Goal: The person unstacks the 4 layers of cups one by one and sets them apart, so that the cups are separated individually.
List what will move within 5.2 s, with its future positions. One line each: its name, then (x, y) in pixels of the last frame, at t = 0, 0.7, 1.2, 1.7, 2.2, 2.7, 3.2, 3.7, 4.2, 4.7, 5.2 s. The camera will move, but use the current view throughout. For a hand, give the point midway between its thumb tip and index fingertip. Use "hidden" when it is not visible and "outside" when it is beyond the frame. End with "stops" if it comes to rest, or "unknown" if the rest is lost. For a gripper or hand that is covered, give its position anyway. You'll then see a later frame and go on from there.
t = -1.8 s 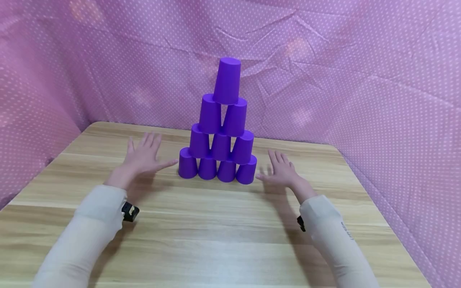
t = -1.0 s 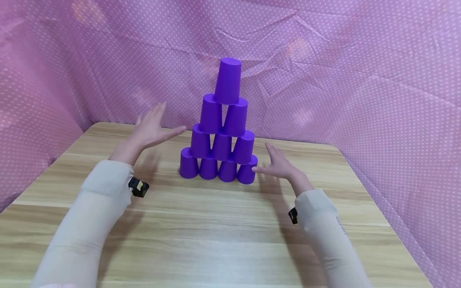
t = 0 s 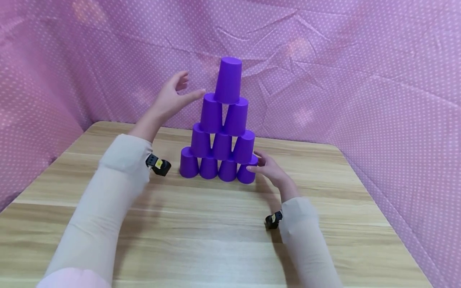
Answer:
purple plastic cup: (228, 80) (228, 80) (229, 81) (228, 80) (228, 80) (227, 77) (215, 66) (189, 63) (157, 75) (148, 95) (138, 107)
left hand: (192, 81) (213, 70) (222, 69) (225, 72) (226, 75) (225, 72) (213, 61) (186, 57) (155, 70) (145, 90) (136, 102)

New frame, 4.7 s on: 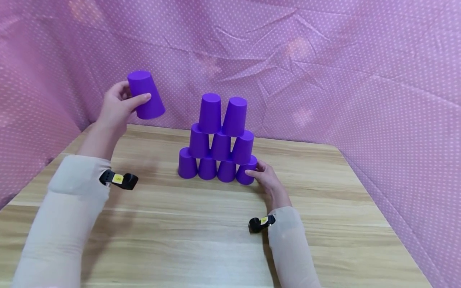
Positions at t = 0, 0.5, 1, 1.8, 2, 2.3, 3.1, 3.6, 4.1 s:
purple plastic cup: (145, 94) (136, 107) (135, 113) (135, 127) (134, 129) (132, 132) (129, 130) (129, 129) (129, 133)
left hand: (143, 90) (133, 102) (132, 107) (132, 122) (131, 124) (129, 127) (123, 124) (124, 124) (123, 128)

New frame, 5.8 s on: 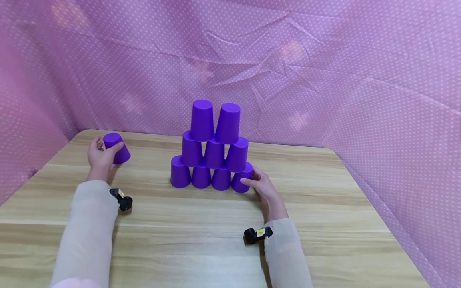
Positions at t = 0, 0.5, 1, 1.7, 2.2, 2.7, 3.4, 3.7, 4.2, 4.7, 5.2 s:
purple plastic cup: (202, 120) (202, 120) (202, 120) (202, 120) (202, 120) (202, 120) (202, 120) (202, 120) (201, 118) (193, 113) (171, 113)
left hand: (106, 138) (101, 137) (111, 135) (142, 130) (163, 125) (184, 122) (198, 116) (199, 116) (197, 114) (188, 109) (167, 110)

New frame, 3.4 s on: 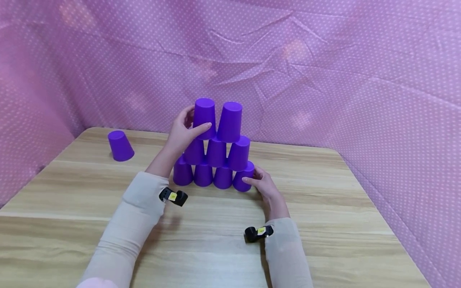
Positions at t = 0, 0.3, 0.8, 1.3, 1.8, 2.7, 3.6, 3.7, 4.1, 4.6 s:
purple plastic cup: (205, 118) (205, 119) (203, 117) (195, 112) (174, 111) (141, 129) (108, 143) (104, 145) (93, 148) (86, 148)
left hand: (200, 115) (201, 114) (199, 112) (191, 108) (170, 108) (136, 124) (103, 140) (100, 141) (88, 144) (81, 144)

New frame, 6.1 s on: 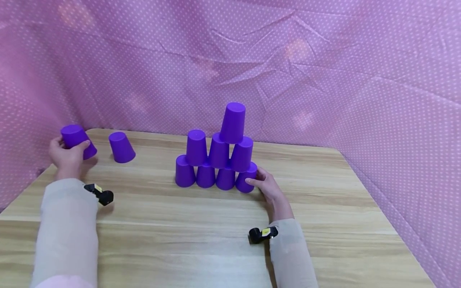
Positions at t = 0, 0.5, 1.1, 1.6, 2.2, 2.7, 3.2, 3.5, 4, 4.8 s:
purple plastic cup: (79, 142) (79, 148) (78, 153) stops
left hand: (75, 138) (75, 143) (73, 148) (74, 149) (75, 149) (66, 148) (57, 148) (68, 154) (89, 153) (147, 149)

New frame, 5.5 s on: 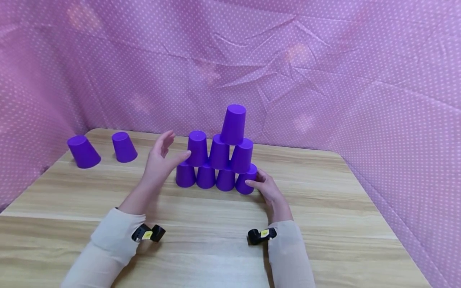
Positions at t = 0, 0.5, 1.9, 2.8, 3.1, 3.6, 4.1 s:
purple plastic cup: (233, 125) (233, 125) (234, 124) (234, 124) (232, 124) (225, 131) (209, 147)
left hand: (177, 140) (188, 134) (230, 117) (233, 118) (230, 119) (224, 127) (208, 143)

